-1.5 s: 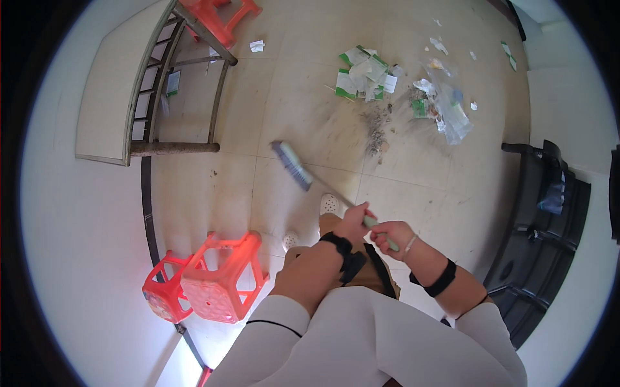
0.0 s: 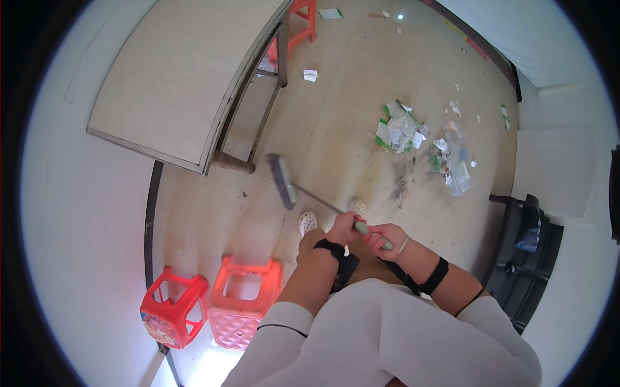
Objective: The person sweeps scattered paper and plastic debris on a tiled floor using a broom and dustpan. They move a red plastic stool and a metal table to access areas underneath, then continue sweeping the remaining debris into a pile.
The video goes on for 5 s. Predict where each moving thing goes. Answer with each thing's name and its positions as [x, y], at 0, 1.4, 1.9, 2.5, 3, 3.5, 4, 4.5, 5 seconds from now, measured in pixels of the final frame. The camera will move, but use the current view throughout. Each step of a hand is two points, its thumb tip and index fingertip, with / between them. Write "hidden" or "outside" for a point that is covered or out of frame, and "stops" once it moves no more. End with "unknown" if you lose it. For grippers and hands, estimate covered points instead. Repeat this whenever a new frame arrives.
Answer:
broom with pale green grip: [323, 201] [431, 119] [364, 149] [395, 179] [384, 203] [347, 216] [170, 285] [112, 279] [106, 282]
left hand: [357, 213]/[358, 216] [436, 142]/[435, 145] [376, 174]/[379, 178] [403, 210]/[403, 212] [285, 237]/[289, 237] [236, 292]/[233, 287] [203, 258]/[197, 247] [94, 290]/[93, 289] [92, 297]/[91, 296]
right hand: [369, 227]/[368, 232] [445, 150]/[443, 153] [401, 186]/[402, 191] [406, 222]/[404, 226] [397, 229]/[397, 234] [354, 212]/[352, 217] [159, 276]/[159, 284] [306, 206]/[305, 208] [252, 138]/[251, 150]

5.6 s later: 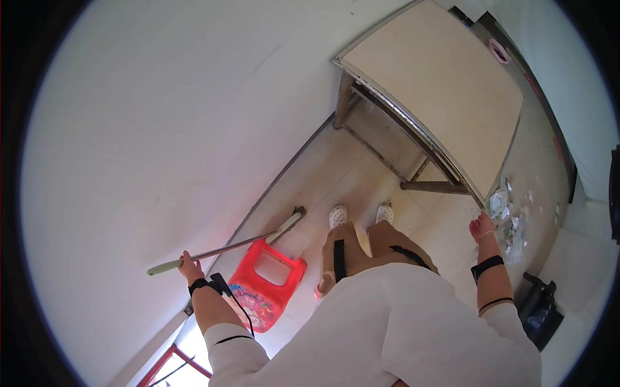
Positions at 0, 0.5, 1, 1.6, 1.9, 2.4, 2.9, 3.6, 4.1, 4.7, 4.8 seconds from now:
broom with pale green grip: [227, 249] [224, 240] [292, 234] [299, 237] [326, 203] [350, 190] [325, 214] [357, 189] [397, 210] [415, 222] [411, 222]
left hand: [185, 251]/[185, 254] [189, 242]/[191, 244] [306, 249]/[303, 239] [303, 236]/[307, 238] [331, 203]/[335, 205] [360, 197]/[363, 204] [329, 215]/[331, 221] [365, 201]/[368, 207] [407, 229]/[407, 235] [423, 239]/[424, 240] [416, 234]/[416, 237]
right hand: [483, 210]/[479, 216] [477, 214]/[476, 219] [307, 260]/[310, 264] [326, 255]/[320, 248] [355, 220]/[348, 214] [380, 241]/[374, 229] [360, 238]/[354, 233] [390, 232]/[383, 224] [433, 260]/[429, 252] [444, 260]/[440, 259] [442, 255]/[436, 256]

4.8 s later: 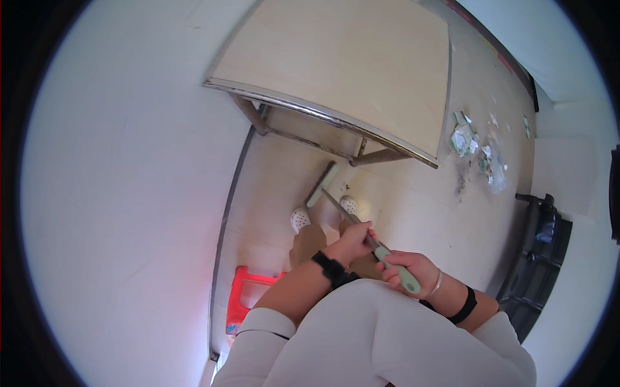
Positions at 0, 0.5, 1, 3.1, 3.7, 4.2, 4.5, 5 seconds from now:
broom with pale green grip: [352, 220] [292, 228] [237, 255] [420, 299] [406, 305] [400, 308] stops
left hand: [370, 222]/[370, 226] [304, 219]/[304, 225] [227, 264]/[229, 258] [316, 150]/[312, 151] [274, 174]/[271, 178] [304, 186]/[302, 188] [304, 183]/[302, 187] [269, 122]/[271, 133]
right hand: [391, 254]/[385, 257] [312, 242]/[304, 250] [366, 226]/[357, 224] [412, 329]/[411, 332] [392, 331]/[387, 334] [383, 336]/[377, 331] [378, 322]/[372, 318] [429, 227]/[426, 225]

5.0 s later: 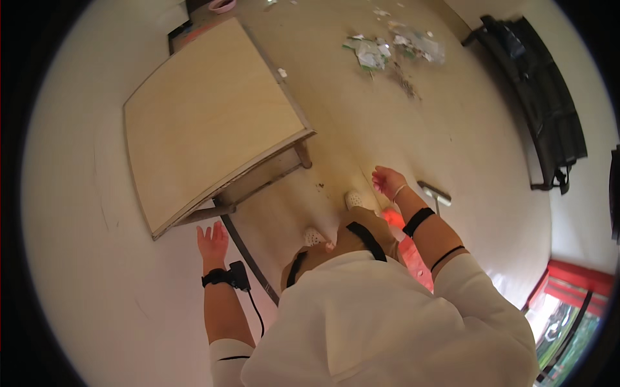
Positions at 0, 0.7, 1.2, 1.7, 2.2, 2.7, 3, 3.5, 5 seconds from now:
square metal-framed table: [208, 126] [201, 122] [206, 129] [202, 142] [206, 131] [210, 138] [206, 131] [206, 127] [216, 132]
left hand: [198, 227]/[211, 227] [213, 194]/[221, 183] [211, 195]/[219, 187] [215, 213]/[222, 205] [215, 215]/[222, 209] [207, 222]/[224, 211] [202, 221]/[215, 210] [203, 226]/[217, 219] [412, 180]/[446, 207]
right hand: [378, 169]/[376, 169] [260, 60]/[266, 67] [261, 70]/[264, 74] [266, 80]/[271, 84] [186, 58]/[195, 54] [189, 58]/[200, 54] [184, 57]/[195, 54] [185, 63]/[196, 60] [344, 1]/[351, 4]

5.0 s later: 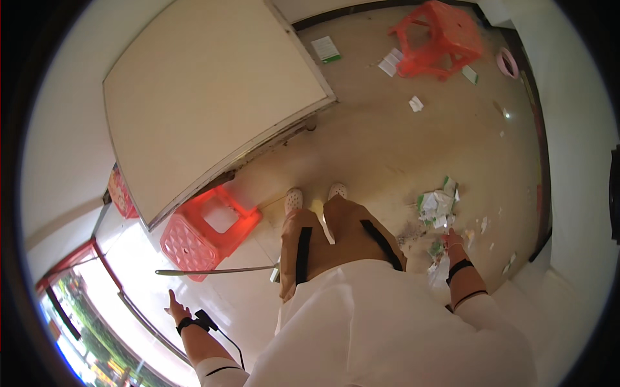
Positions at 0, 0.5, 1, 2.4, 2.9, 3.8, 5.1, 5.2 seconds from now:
broom with pale green grip: [228, 271] [220, 273] [224, 271] [436, 226] [389, 216] [403, 205] [417, 177] [432, 166]
left hand: [170, 290]/[166, 307] [178, 267]/[173, 272] [185, 257]/[184, 256] [447, 287]/[457, 279] [394, 215]/[396, 222] [418, 210]/[417, 217] [438, 184]/[437, 187] [454, 178]/[453, 181]
right hand: [449, 228]/[443, 236] [423, 261]/[421, 266] [417, 276]/[417, 276] [428, 250]/[422, 251] [422, 275]/[417, 269] [435, 250]/[432, 248] [475, 210]/[471, 209] [484, 207]/[479, 203]

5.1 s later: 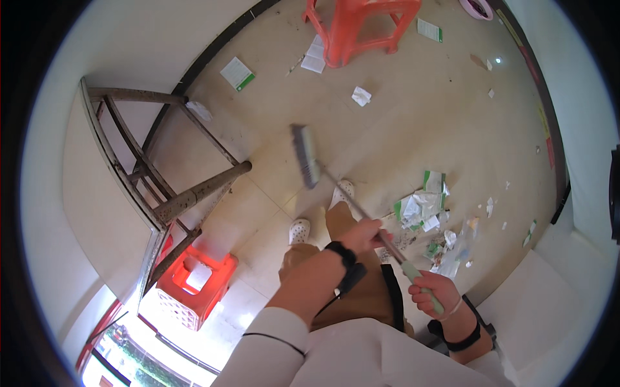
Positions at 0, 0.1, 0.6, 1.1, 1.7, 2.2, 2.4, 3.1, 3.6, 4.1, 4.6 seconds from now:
broom with pale green grip: [360, 211] [381, 187] [248, 116] [245, 140] [252, 112] [225, 93] [248, 99] [258, 129] [265, 167] [360, 214] [359, 235]
small clear plastic wrapper: [200, 110] [200, 110] [200, 110] [200, 110] [224, 86] [219, 80] [227, 84] [269, 129] stops
left hand: [382, 222]/[383, 225] [404, 209]/[404, 213] [275, 132]/[279, 139] [282, 178]/[275, 178] [285, 131]/[285, 138] [245, 98]/[246, 103] [272, 115]/[275, 124] [293, 158]/[294, 171] [293, 183]/[296, 188] [382, 242]/[381, 247] [370, 250]/[369, 254]
right hand: [418, 279]/[413, 275] [433, 272]/[427, 265] [315, 185]/[307, 183] [287, 201]/[287, 200] [313, 186]/[301, 189] [256, 115]/[253, 121] [281, 148]/[274, 155] [310, 223]/[303, 218] [316, 219]/[313, 221] [401, 295]/[395, 294] [385, 320]/[380, 315]

